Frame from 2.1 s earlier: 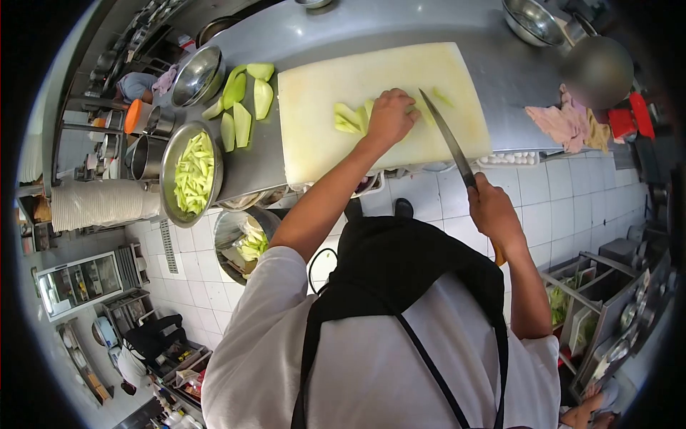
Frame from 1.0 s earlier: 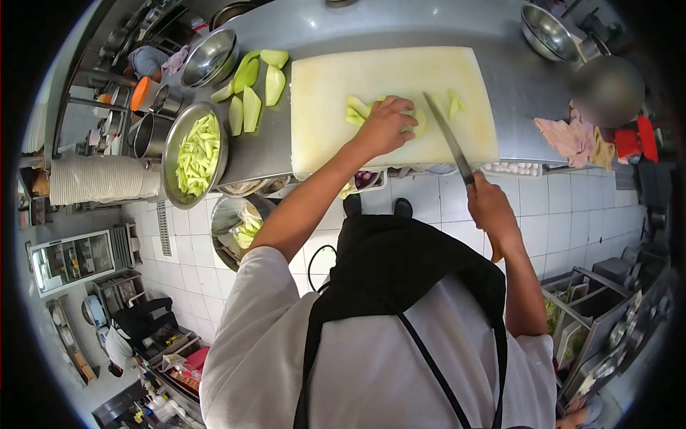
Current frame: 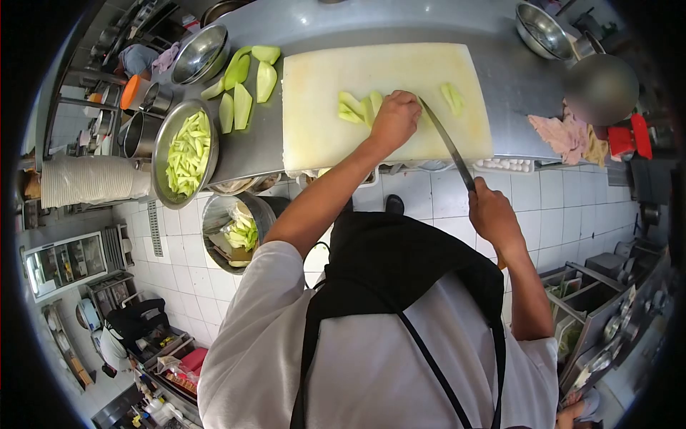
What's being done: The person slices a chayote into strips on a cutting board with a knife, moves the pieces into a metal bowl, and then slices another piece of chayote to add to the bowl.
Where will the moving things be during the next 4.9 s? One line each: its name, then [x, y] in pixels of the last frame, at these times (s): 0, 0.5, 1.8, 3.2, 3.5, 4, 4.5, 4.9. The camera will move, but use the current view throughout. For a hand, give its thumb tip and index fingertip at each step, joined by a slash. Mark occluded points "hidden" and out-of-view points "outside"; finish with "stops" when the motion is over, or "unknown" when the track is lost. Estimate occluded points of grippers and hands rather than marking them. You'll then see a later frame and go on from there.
long knife with orange handle: [464, 172] [469, 153] [465, 176] [461, 163] [458, 168] [457, 148] [460, 157] [455, 162]
pale chayote slice: [367, 109] [367, 109] [367, 109] [367, 109] [367, 109] [388, 110] [405, 111] [415, 125]
left hand: [416, 113]/[419, 111] [402, 108]/[404, 104] [425, 121]/[426, 119] [419, 120]/[419, 116] [422, 116]/[422, 113] [394, 107]/[393, 99] [410, 115]/[404, 105] [423, 132]/[417, 122]
right hand: [474, 194]/[478, 193] [476, 172]/[479, 170] [473, 201]/[478, 198] [467, 184]/[471, 182] [466, 190]/[471, 187] [464, 166]/[468, 164] [465, 174]/[470, 172] [461, 181]/[465, 179]

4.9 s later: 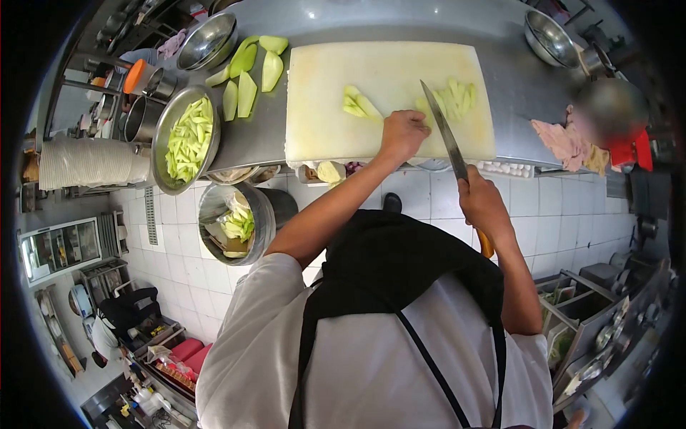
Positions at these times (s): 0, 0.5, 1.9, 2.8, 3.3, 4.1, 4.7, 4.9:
long knife with orange handle: [458, 161] [454, 164] [454, 157] [455, 144] [461, 152] [457, 152] [450, 154] [445, 147]
pale chayote slice: [368, 107] [368, 107] [368, 107] [368, 107] [388, 93] [415, 102] [406, 94] [405, 90]
left hand: [427, 129]/[421, 119] [419, 110]/[419, 108] [406, 108]/[408, 102] [397, 107]/[398, 99] [394, 99]/[383, 87] [416, 116]/[413, 104] [410, 99]/[410, 97] [410, 99]/[409, 96]
right hand: [463, 180]/[467, 178] [461, 187]/[464, 186] [462, 175]/[466, 170] [461, 160]/[465, 159] [467, 168]/[469, 167] [462, 167]/[465, 170] [458, 173]/[462, 168] [452, 161]/[454, 157]

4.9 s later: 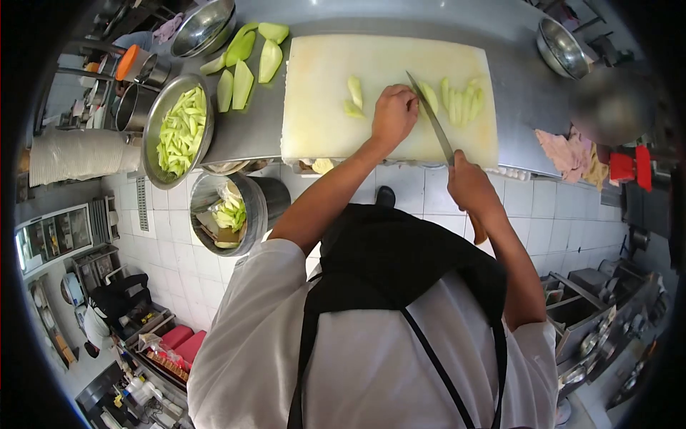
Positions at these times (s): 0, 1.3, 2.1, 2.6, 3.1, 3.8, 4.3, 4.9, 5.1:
long knife with orange handle: [448, 153] [450, 169] [440, 154] [453, 162] [445, 177] [446, 161] [441, 161] [468, 142] [466, 157]
small chayote slice: [355, 91] [407, 108] hidden hidden hidden hidden hidden hidden hidden
small chayote end slice: [353, 109] [353, 109] [385, 111] [405, 113] [397, 116] [404, 114] hidden hidden hidden
left hand: [415, 100]/[414, 97] [403, 102]/[403, 99] [381, 101]/[379, 92] [406, 110]/[405, 103] [402, 109]/[401, 107] [401, 109]/[401, 105] [358, 116]/[356, 107] [425, 90]/[419, 82] [446, 85]/[447, 78]
right hand: [454, 169]/[456, 164] [459, 192]/[462, 188] [448, 174]/[452, 173] [460, 181]/[464, 176] [455, 199]/[459, 195] [453, 177]/[457, 174] [453, 189]/[455, 181] [470, 174]/[486, 155] [465, 185]/[479, 170]

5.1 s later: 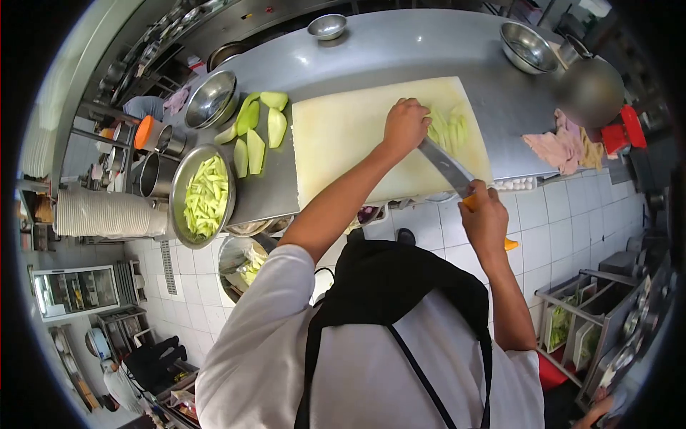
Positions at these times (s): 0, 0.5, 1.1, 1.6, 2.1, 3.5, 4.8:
long knife with orange handle: [459, 180] [397, 179] [393, 173] [397, 174] [409, 184] [442, 208] [446, 216]
large green chayote piece: [274, 100] [274, 100] [268, 98] [269, 85] [335, 123] [381, 155] [381, 152]
left hand: [429, 120]/[428, 114] [299, 110]/[292, 101] [282, 110]/[281, 104] [264, 90]/[262, 87] [324, 101]/[330, 107] [374, 149]/[380, 133] [381, 170]/[372, 140]
right hand: [464, 205]/[473, 188] [408, 210]/[418, 203] [400, 202]/[406, 198] [402, 200]/[408, 201] [415, 202]/[421, 188] [448, 229]/[452, 224] [453, 236]/[459, 234]

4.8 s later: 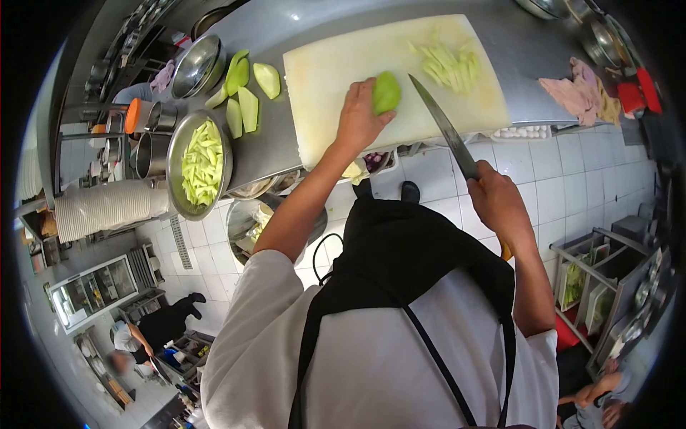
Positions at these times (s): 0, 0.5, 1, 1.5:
long knife with orange handle: [464, 160] [459, 157] [451, 170] [445, 164]
left hand: [388, 112]/[374, 79] [363, 86]/[363, 64] [384, 97]/[377, 84] [381, 97]/[377, 82]
right hand: [474, 182]/[480, 180] [470, 179]/[476, 179] [464, 193]/[470, 191] [459, 191]/[465, 189]

